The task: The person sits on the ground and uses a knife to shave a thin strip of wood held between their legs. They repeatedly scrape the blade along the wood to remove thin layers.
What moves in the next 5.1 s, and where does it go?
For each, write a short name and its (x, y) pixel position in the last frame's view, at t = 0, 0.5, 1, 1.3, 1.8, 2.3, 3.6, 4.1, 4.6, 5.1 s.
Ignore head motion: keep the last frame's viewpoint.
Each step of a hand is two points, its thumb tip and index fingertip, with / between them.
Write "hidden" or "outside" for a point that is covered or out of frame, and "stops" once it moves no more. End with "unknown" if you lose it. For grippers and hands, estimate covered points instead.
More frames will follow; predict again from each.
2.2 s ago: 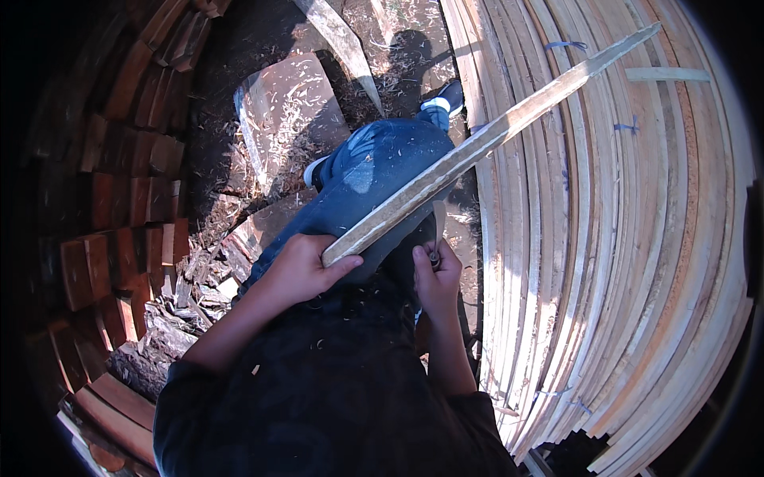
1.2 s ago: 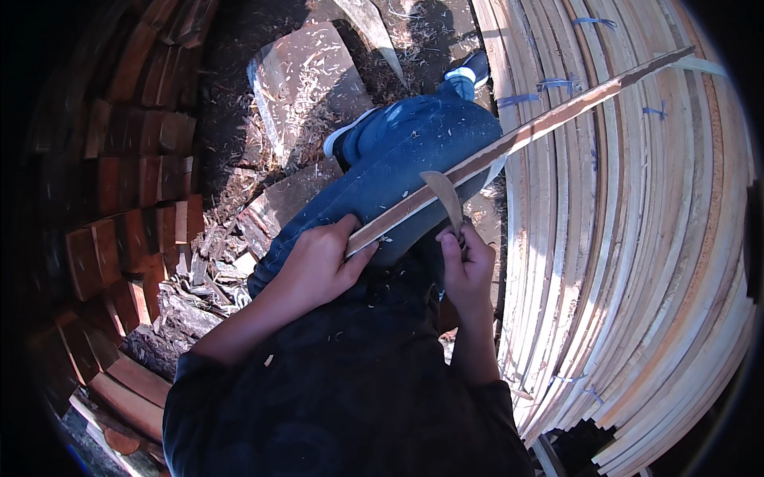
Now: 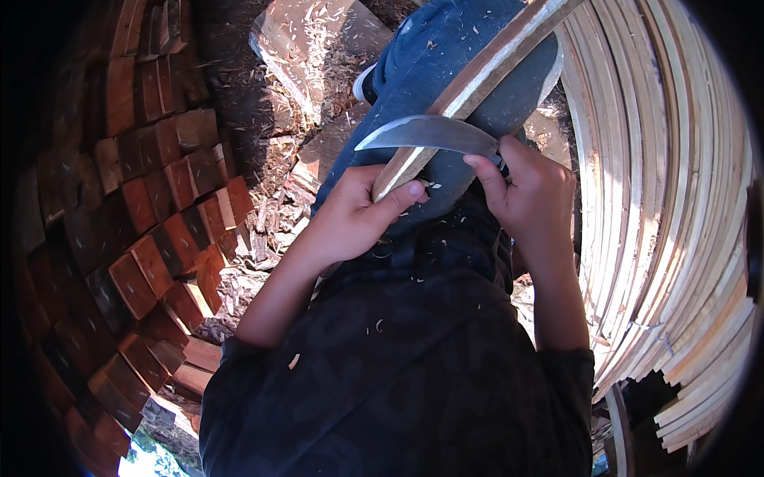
long wooden strip: (507, 50) (517, 50) (503, 47) (509, 57) (514, 46) (514, 57) (517, 47) (519, 39) (520, 35) (542, 34)
curved knife with wooden handle: (454, 136) (505, 111) (618, 139) (477, 138) (525, 88) (577, 144) (678, 77) (607, 7) outside (524, 117)
left hand: (421, 185)/(422, 199) (429, 191)/(418, 204) (417, 189)/(418, 203) (421, 190)/(421, 205) (433, 178)/(429, 194) (435, 182)/(424, 193) (427, 176)/(410, 184) (429, 172)/(411, 184) (432, 170)/(412, 181) (439, 180)/(421, 185)
right hand: (463, 157)/(508, 169) (509, 129)/(545, 141) (617, 146)/(607, 177) (489, 163)/(508, 183) (530, 108)/(569, 131) (583, 153)/(571, 177) (667, 89)/(651, 124) (598, 31)/(623, 54) (581, 36)/(612, 64) (512, 132)/(500, 159)

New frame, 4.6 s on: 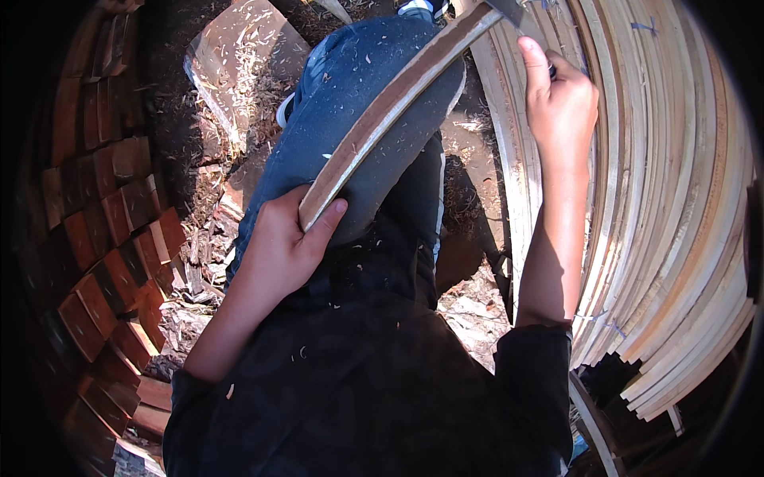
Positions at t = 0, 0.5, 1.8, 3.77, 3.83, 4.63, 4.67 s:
long wooden strip: (432, 60) (455, 57) (462, 15) (425, 102) (421, 106) (344, 171) (344, 171)
curved knife with wooden handle: (516, 17) (436, 139) (476, 40) (503, 53) (501, 53) (498, 41) (498, 40)
left hand: (341, 202)/(325, 212) (349, 210)/(334, 215) (341, 200)/(335, 232) (284, 312)/(257, 293) (288, 316)/(258, 290) (259, 360)/(238, 329) (259, 360)/(237, 328)
right hand: (495, 56)/(530, 80) (423, 155)/(413, 182) (485, 63)/(519, 82) (435, 76)/(442, 64) (435, 77)/(443, 65) (431, 46)/(458, 54) (430, 45)/(459, 53)

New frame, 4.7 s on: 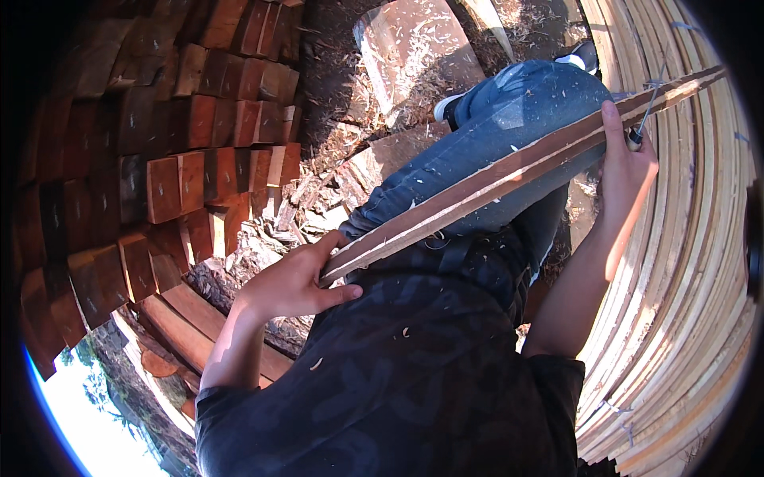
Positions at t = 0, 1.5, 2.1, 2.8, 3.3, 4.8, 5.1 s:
long wooden strip: (525, 165) (547, 165) (515, 172) (539, 155) (552, 160) (528, 154) (517, 128)
curved knife with wooden handle: (645, 117) (600, 154) (604, 141) (582, 167) (540, 175) (591, 171) (639, 158)
left hand: (358, 295)/(347, 260) (446, 260)/(450, 222) (343, 299)/(336, 253) (385, 289)/(355, 279) (396, 259)/(382, 258) (396, 246)/(382, 242) (374, 233)/(351, 234)
right hand: (604, 102)/(614, 117) (553, 169)/(551, 143) (553, 144)/(557, 139) (569, 192)/(546, 203) (547, 199)/(561, 222) (567, 202)/(579, 199) (630, 183)/(627, 168)

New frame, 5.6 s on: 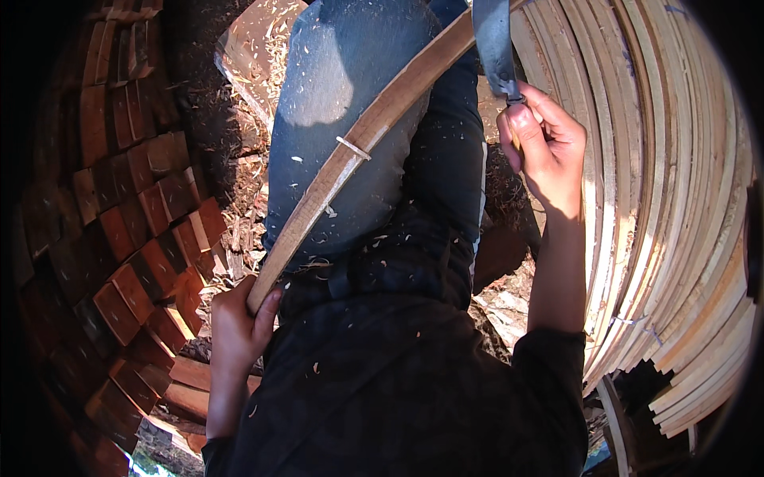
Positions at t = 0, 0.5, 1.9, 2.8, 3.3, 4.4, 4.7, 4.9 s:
long wooden strip: (384, 111) (388, 122) (393, 116) (410, 111) (412, 107) stops
curved knife with wooden handle: (501, 66) (505, 81) (563, 55) (490, 74) (492, 72) (510, 60) (475, 82) (492, 65)
right hand: (503, 118)/(493, 90) (518, 128)/(504, 105) (562, 91)/(530, 71) (521, 107)/(494, 95) (531, 94)/(493, 97) (517, 91)/(483, 95) (484, 117)/(454, 123) (501, 96)/(481, 94)

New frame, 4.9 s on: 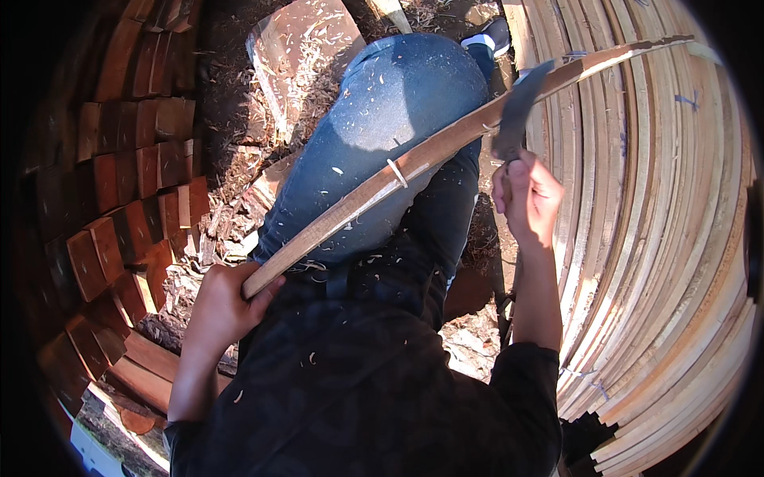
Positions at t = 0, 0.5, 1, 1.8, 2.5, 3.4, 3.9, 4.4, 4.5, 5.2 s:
curved knife with wooden handle: (511, 131) (482, 137) (575, 144) (494, 140) (571, 151) (553, 141) (493, 164) (536, 147) (467, 166) (550, 149)
right hand: (511, 160)/(495, 153) (489, 177)/(472, 169) (553, 167)/(539, 152) (513, 170)/(501, 151) (554, 172)/(539, 151) (540, 167)/(519, 161) (507, 191)/(488, 186) (531, 175)/(505, 173) (509, 185)/(491, 180) (484, 187)/(473, 192)

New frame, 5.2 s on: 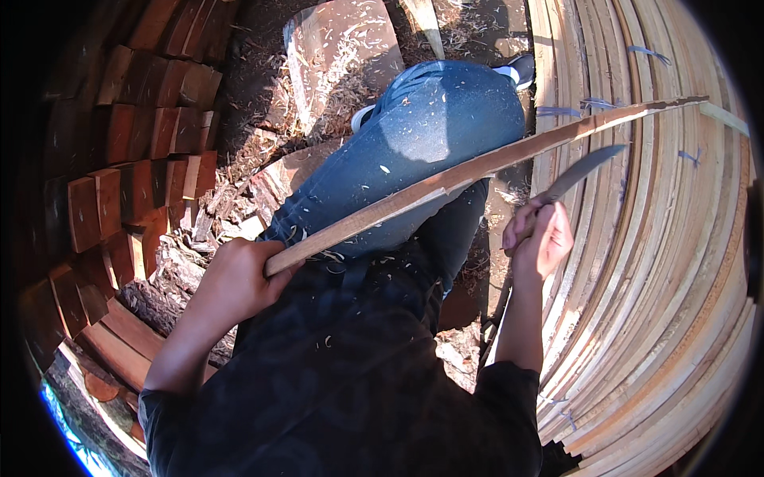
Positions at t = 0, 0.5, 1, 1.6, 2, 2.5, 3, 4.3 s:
long wooden strip: (463, 174) (458, 175) (461, 172) (448, 182) (459, 174) (458, 170) (454, 168) (450, 178)
curved knife with wooden handle: (563, 184) (573, 189) (505, 180) (469, 208) (493, 182) (589, 183) (581, 172) (513, 194)
right hand: (503, 208)/(491, 211) (525, 208)/(514, 200) (507, 207)/(496, 203) (483, 231)/(476, 213) (483, 209)/(480, 204) (564, 197)/(549, 182) (571, 189)/(554, 174) (495, 223)/(489, 209)

